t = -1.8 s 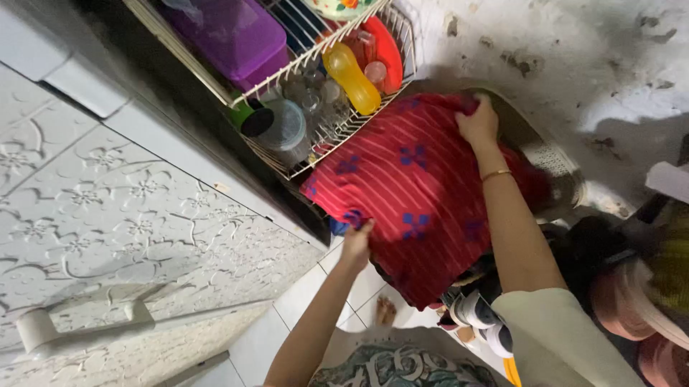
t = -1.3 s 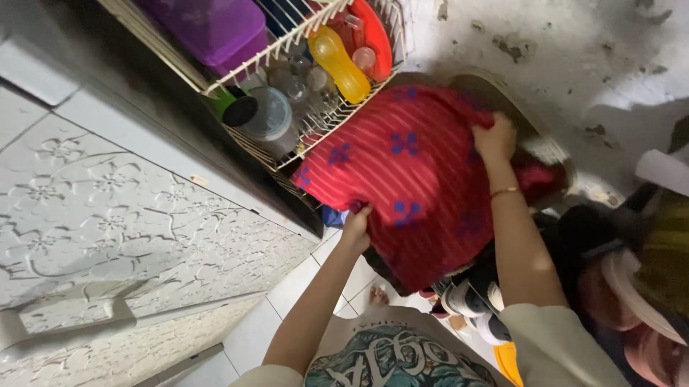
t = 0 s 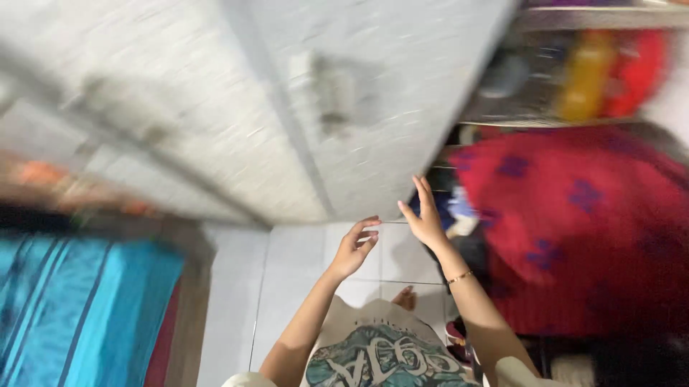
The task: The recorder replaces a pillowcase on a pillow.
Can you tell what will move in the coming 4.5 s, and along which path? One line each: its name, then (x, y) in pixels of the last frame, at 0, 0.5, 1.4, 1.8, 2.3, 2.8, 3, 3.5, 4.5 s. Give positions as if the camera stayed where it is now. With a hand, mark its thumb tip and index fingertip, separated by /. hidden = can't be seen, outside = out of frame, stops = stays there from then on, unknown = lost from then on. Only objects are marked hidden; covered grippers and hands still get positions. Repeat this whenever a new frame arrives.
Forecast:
left hand: (375, 239)/(379, 224) (179, 384)/(177, 370) outside outside outside outside outside outside outside
right hand: (400, 204)/(416, 176) (214, 318)/(206, 291) outside/(36, 379) outside outside outside outside outside outside

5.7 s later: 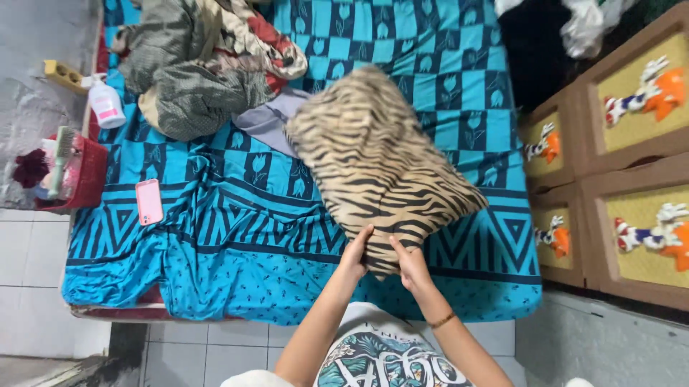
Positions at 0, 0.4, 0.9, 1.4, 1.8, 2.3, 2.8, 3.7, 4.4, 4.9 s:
tan and black tiger-striped pillow: (377, 167) (395, 200) (396, 226) (362, 222) (340, 257) (345, 243) (331, 261) (355, 175) (352, 221) (365, 184)
left hand: (370, 226)/(378, 229) (348, 214)/(369, 223) (322, 213)/(336, 212) (293, 228)/(297, 226) (291, 254)/(296, 250) (291, 265)/(264, 244) (252, 281)/(237, 251) (205, 247)/(201, 219) (204, 233)/(193, 213) (218, 229)/(212, 214)
right hand: (392, 237)/(390, 240) (409, 262)/(411, 248) (418, 301)/(418, 278) (509, 225)/(500, 229) (404, 264)/(420, 234) (419, 249)/(426, 216) (443, 267)/(442, 241) (505, 181)/(525, 173) (504, 186)/(515, 179) (517, 207)/(512, 189)

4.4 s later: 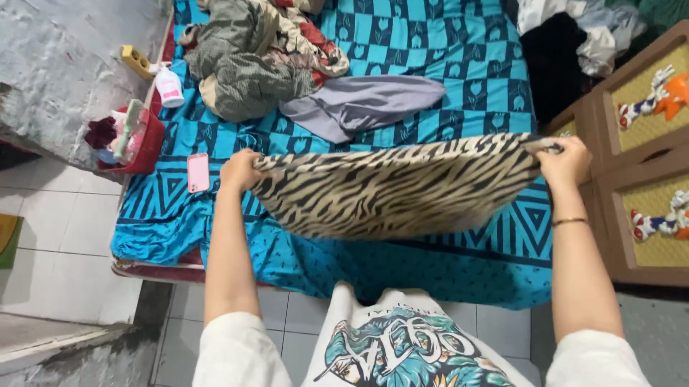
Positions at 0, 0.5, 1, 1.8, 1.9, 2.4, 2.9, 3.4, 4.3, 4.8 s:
tan and black tiger-striped pillow: (393, 188) (407, 156) (391, 216) (390, 216) (391, 221) (391, 225) (388, 233) (391, 236) (408, 118) (400, 106)
left hand: (271, 180)/(263, 162) (281, 179)/(280, 163) (310, 230)/(306, 225) (343, 214)/(345, 210) (349, 203)/(349, 199) (366, 195)/(363, 180) (362, 167)/(366, 156) (342, 198)/(338, 180) (320, 105)/(314, 82) (307, 58)/(298, 32)
right hand: (535, 153)/(545, 147) (546, 173)/(542, 156) (488, 240)/(491, 229) (437, 203)/(439, 193) (433, 192)/(437, 183) (407, 157)/(409, 137) (403, 178)/(408, 168) (422, 193)/(430, 177) (489, 94)/(502, 90) (491, 58)/(515, 52)

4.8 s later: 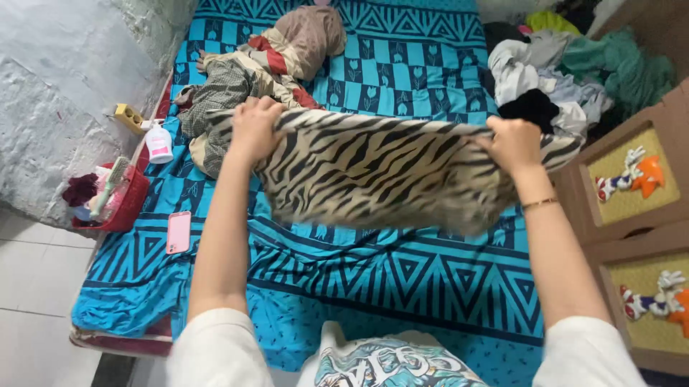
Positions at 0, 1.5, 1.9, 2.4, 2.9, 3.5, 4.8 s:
tan and black tiger-striped pillow: (385, 170) (377, 251) stops
left hand: (291, 134)/(283, 110) (304, 282)/(305, 268) (354, 265)/(356, 247) (308, 244)/(299, 232) (366, 222)/(363, 207) (369, 221)/(366, 205) (374, 201)/(373, 188)
right hand: (471, 139)/(494, 135) (422, 272)/(430, 270) (385, 251)/(391, 239) (447, 245)/(458, 229) (378, 224)/(382, 218) (461, 201)/(485, 197) (376, 200)/(380, 188)

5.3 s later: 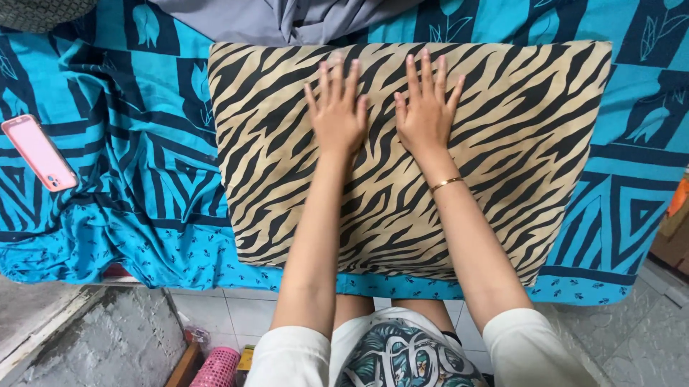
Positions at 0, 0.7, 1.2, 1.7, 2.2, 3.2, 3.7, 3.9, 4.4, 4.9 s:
tan and black tiger-striped pillow: (401, 159) (401, 159) (401, 159) (401, 159) (401, 159) (399, 179) (395, 280) (385, 282) (351, 314) (325, 351)
left hand: (366, 95)/(356, 61) (334, 143)/(330, 114) (284, 165)/(269, 140) (357, 207)/(354, 185) (274, 245)/(251, 231) (207, 285)/(225, 256) (90, 339)/(107, 323) (110, 332)/(125, 328) outside outside
right hand: (399, 92)/(411, 56) (353, 142)/(361, 110) (387, 149)/(402, 118) (359, 202)/(365, 174) (446, 238)/(464, 216) (555, 270)/(550, 278) outside outside outside outside

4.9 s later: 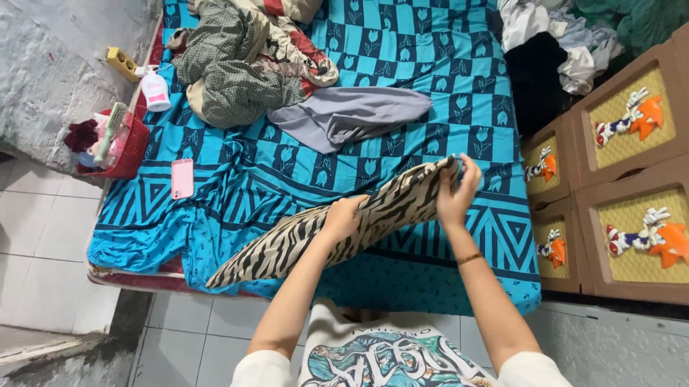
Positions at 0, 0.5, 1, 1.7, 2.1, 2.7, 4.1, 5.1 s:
tan and black tiger-striped pillow: (339, 228) (337, 217) (382, 163) (362, 178) (361, 171) (375, 138) (356, 164) (339, 158)
left hand: (358, 212)/(370, 196) (395, 158)/(391, 140) (362, 103)/(363, 94) (354, 97)/(341, 113) (339, 94)/(329, 101) (370, 76)/(358, 77) (351, 100)/(342, 104) (344, 63)/(331, 48)
right hand: (447, 170)/(462, 160) (420, 137)/(420, 140) (446, 99)/(449, 96) (405, 111)/(405, 111) (401, 86)/(404, 92) (428, 81)/(443, 72) (474, 110)/(508, 62) (430, 126)/(447, 80)

